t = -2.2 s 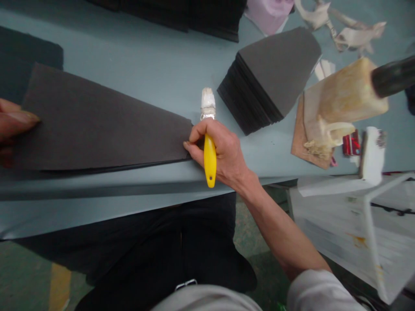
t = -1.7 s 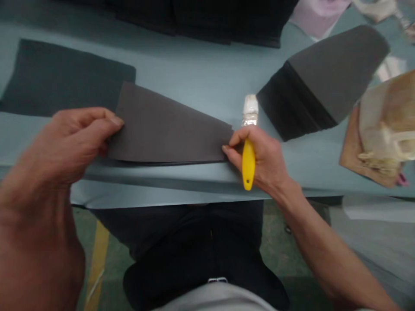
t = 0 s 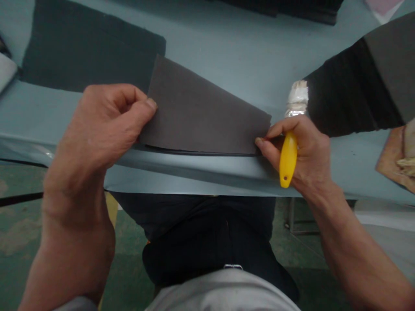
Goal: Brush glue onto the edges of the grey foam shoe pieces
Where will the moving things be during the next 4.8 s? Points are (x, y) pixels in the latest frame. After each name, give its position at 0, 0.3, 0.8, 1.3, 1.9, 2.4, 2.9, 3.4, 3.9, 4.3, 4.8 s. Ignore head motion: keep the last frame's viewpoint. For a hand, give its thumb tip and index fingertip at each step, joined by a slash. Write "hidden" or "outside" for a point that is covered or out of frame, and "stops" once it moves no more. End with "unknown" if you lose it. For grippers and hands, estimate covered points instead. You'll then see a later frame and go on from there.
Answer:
yellow-handled glue brush: (292, 135) (292, 133) (292, 133) (292, 133) (292, 133) (291, 133) (291, 133) (291, 135) (281, 140) stops
tapered grey foam piece: (198, 114) (197, 113) (199, 114) (200, 116) (201, 116) (201, 117) (202, 119) (204, 126) stops
left hand: (153, 104)/(148, 125) (153, 103)/(145, 125) (155, 109)/(150, 125) (157, 111)/(151, 123) (163, 118)/(152, 122) (171, 120)/(152, 125) (168, 125)/(145, 121) (163, 125)/(147, 114) (162, 125)/(149, 117) (159, 121)/(150, 116) (177, 104)/(182, 82)
right hand: (257, 142)/(267, 141) (256, 142)/(267, 140) (256, 142)/(268, 140) (257, 142)/(268, 141) (257, 141)/(267, 141) (257, 142)/(267, 141) (258, 143)/(267, 140) (258, 140)/(265, 142) (257, 139)/(257, 144) stops

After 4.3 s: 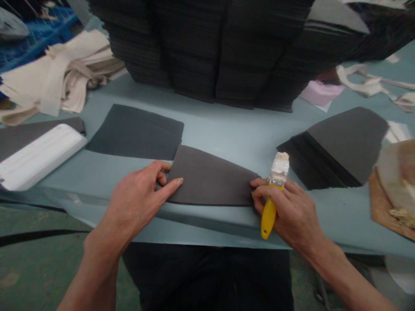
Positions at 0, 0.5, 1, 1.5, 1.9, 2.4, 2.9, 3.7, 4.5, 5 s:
yellow-handled glue brush: (274, 195) (273, 194) (277, 193) (248, 185) (251, 186) (253, 186) (247, 186) (218, 185) (231, 182) (239, 183)
left hand: (179, 178)/(170, 171) (194, 169)/(197, 152) (203, 173)/(202, 153) (202, 175)/(205, 156) (210, 183)/(215, 163) (216, 183)/(217, 162) (209, 172)/(205, 153) (207, 172)/(207, 150) unknown
right hand: (255, 192)/(255, 198) (257, 192)/(255, 198) (258, 190)/(258, 197) (232, 188)/(231, 188) (230, 188)/(233, 187) (230, 191)/(234, 184) (230, 186)/(229, 184) (219, 184)/(207, 175) (231, 182)/(220, 174) (234, 186)/(226, 178)

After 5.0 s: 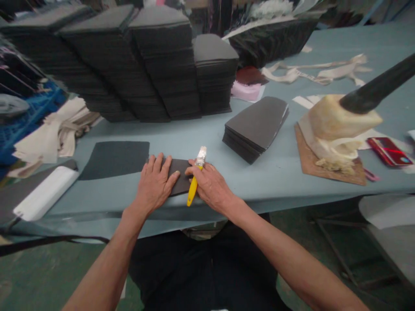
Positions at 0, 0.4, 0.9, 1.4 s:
yellow-handled glue brush: (196, 176) (203, 178) (206, 177) (191, 175)
left hand: (177, 173)/(170, 158) (181, 175)/(172, 158) (192, 176)/(186, 160) (164, 166)/(172, 154)
right hand: (193, 179)/(186, 175) (197, 181)/(193, 178) (197, 180)/(195, 177) (183, 180)/(179, 174)

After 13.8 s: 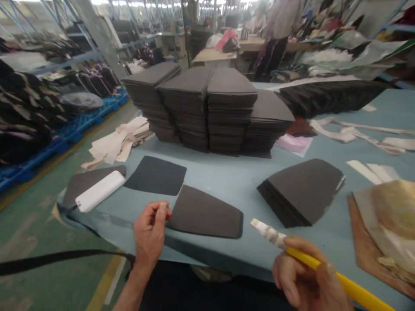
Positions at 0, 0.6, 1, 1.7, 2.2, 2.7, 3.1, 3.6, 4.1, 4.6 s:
yellow-handled glue brush: (318, 262) (285, 255) (237, 239) (172, 197) (190, 207) (214, 216) (229, 210) (248, 216) (252, 220) (255, 223)
tapered dark fabric piece: (156, 178) (156, 181) (149, 188) (134, 211) (154, 214) (170, 220) (180, 218) (197, 214) (205, 213) (204, 216)
left hand: (165, 204)/(167, 206) (165, 186)/(164, 186) (152, 191)/(153, 190) (131, 232)/(148, 230) (131, 208)/(144, 197) (143, 208)/(159, 206) (163, 201)/(164, 198) (183, 203)/(177, 202) unknown
right hand: (320, 257)/(281, 243) (271, 233)/(253, 227) (215, 218)/(208, 218) (157, 198)/(164, 195) (172, 205)/(179, 203) (194, 213)/(200, 211) (212, 207)/(216, 204) (232, 211)/(239, 212) (234, 215)/(243, 216) (236, 219)/(247, 220)

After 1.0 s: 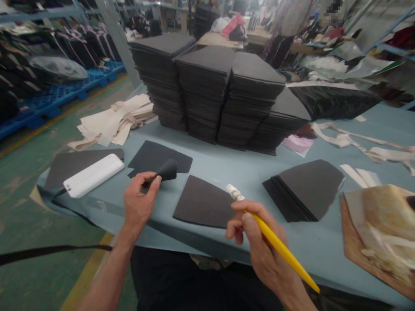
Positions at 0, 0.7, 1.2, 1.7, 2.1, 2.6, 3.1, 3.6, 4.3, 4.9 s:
yellow-handled glue brush: (266, 232) (187, 185) (214, 197) (241, 208) (253, 202) (263, 209) (264, 213) (265, 216) stops
tapered dark fabric piece: (156, 175) (146, 198) (167, 203) (187, 210) (198, 209) (210, 205) (214, 204) stops
left hand: (158, 178)/(157, 177) (139, 221)/(154, 220) (134, 196)/(148, 184) (149, 196)/(164, 194) (177, 189)/(174, 187) (194, 193)/(186, 192) unknown
right hand: (241, 210)/(229, 210) (170, 186)/(177, 183) (192, 195)/(200, 192) (216, 204)/(224, 202) (232, 199)/(239, 196) (244, 204)/(254, 205) (243, 208)/(254, 209) (244, 211)/(257, 213) (247, 208)/(258, 212) (247, 209)/(258, 212)

